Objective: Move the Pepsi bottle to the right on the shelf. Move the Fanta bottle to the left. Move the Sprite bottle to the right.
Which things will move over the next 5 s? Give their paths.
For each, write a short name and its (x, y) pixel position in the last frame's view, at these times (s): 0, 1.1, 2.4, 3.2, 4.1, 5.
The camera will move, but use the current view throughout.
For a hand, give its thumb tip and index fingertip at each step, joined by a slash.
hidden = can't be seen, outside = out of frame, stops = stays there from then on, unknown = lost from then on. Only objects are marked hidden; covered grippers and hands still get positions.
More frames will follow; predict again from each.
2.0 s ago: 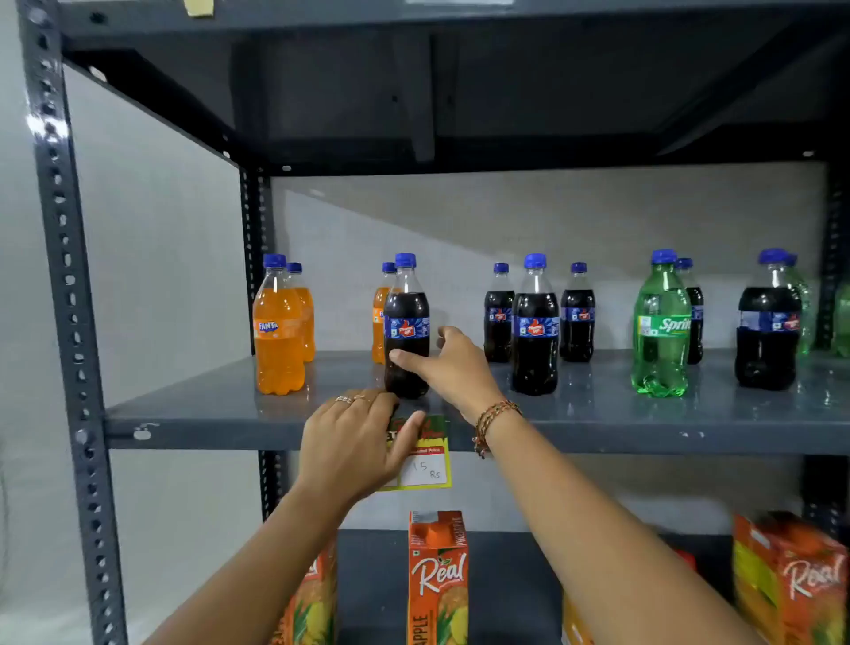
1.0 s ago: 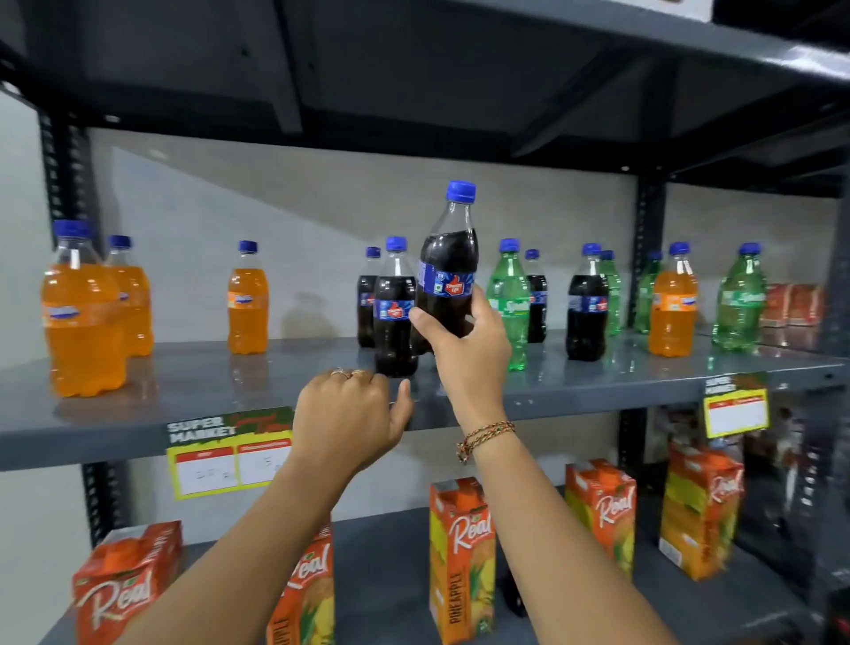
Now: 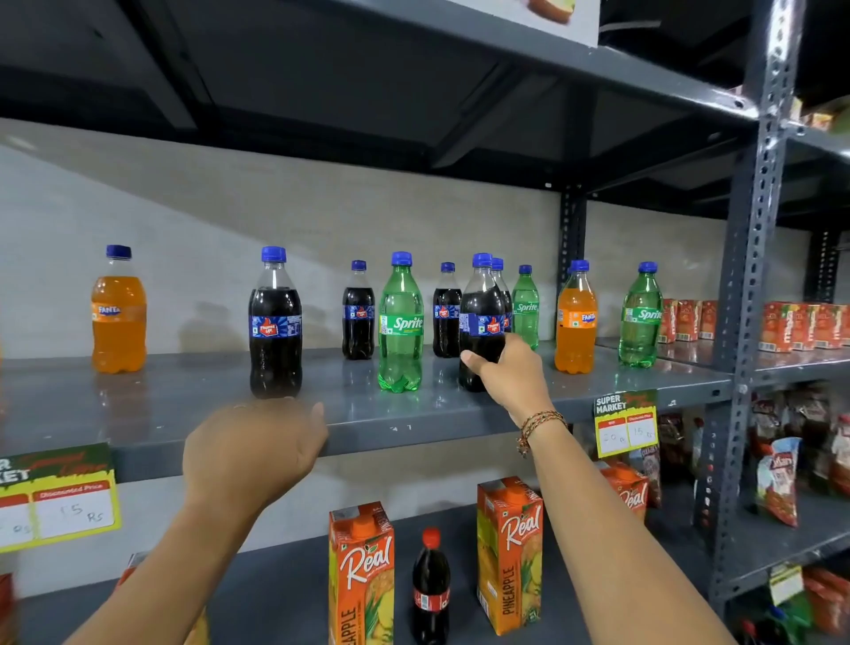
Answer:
orange Fanta bottle: (575, 319) (575, 318) (164, 326) (100, 329) stops
green Sprite bottle: (401, 324) (401, 324) (401, 324) (401, 324) (406, 325) (559, 277)
left hand: (312, 408)/(283, 438) (311, 405)/(284, 428) (61, 426)/(46, 445) (41, 436)/(31, 442) (373, 397)/(350, 426) (493, 404)/(462, 426)
right hand: (463, 350)/(483, 344) (557, 350)/(587, 338) (83, 364)/(164, 339) (34, 373)/(98, 360) (389, 351)/(428, 324) (527, 313)/(548, 297)

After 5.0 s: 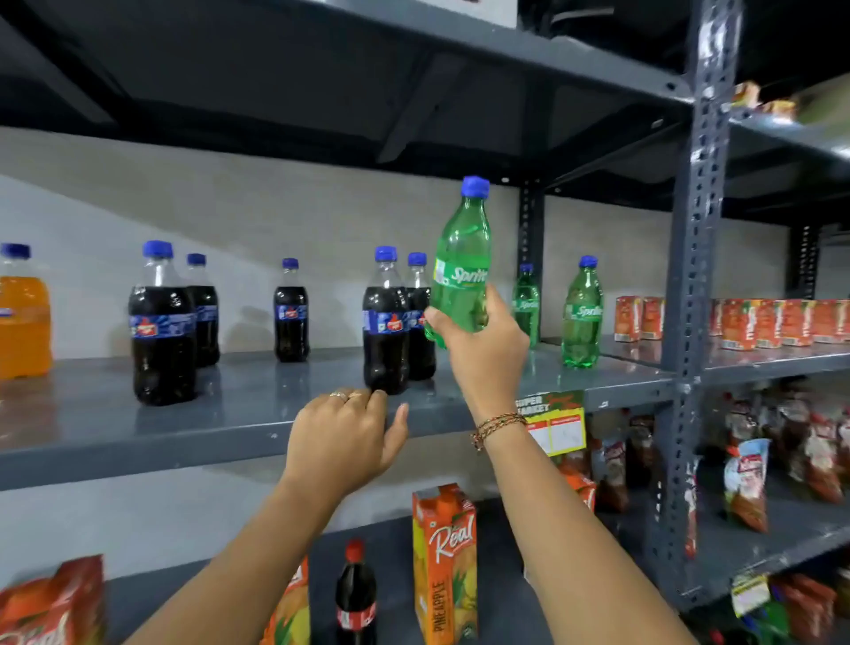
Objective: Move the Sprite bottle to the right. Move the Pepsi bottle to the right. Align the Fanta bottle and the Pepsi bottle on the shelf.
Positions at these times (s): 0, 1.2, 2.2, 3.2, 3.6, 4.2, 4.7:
dark cola bottle with blue cap: (385, 323) (385, 323) (312, 321) (309, 321) stops
orange Fanta bottle: (19, 317) (19, 317) (19, 317) (19, 317) (19, 317) outside outside
green Sprite bottle: (462, 269) (516, 314) stops
left hand: (394, 406)/(364, 430) (390, 394)/(356, 425) (291, 409)/(234, 440) (257, 408)/(233, 439) outside/(10, 339) outside outside
right hand: (426, 307)/(454, 291) (495, 348)/(525, 343) (278, 350)/(322, 330) (267, 347)/(324, 330) (59, 336)/(87, 320) outside outside

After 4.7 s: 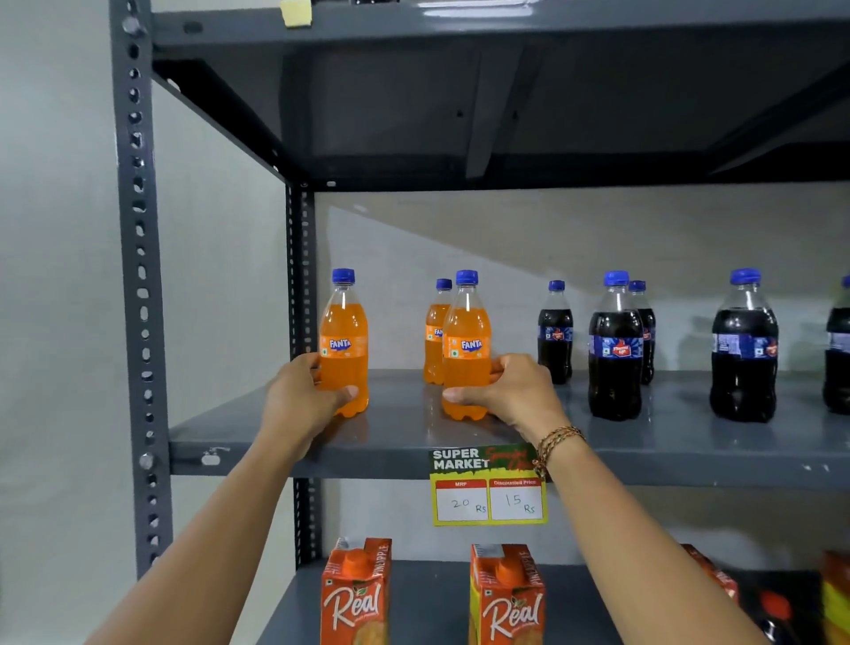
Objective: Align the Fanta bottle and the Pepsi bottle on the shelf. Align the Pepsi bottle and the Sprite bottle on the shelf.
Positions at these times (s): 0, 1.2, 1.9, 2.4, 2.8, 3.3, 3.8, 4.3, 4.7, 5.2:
dark cola bottle with blue cap: (744, 347) (744, 347) (733, 347) stops
left hand: (360, 387)/(326, 356) (632, 378)/(570, 337) (637, 394)/(594, 362) (630, 394)/(587, 362) (682, 341)/(640, 307) outside outside/(835, 370) outside/(843, 370) outside/(838, 366) outside/(835, 367)
right hand: (439, 389)/(469, 376) (737, 351)/(768, 311) (730, 397)/(731, 372) (727, 396)/(729, 369) (784, 361)/(794, 333) outside outside outside outside outside

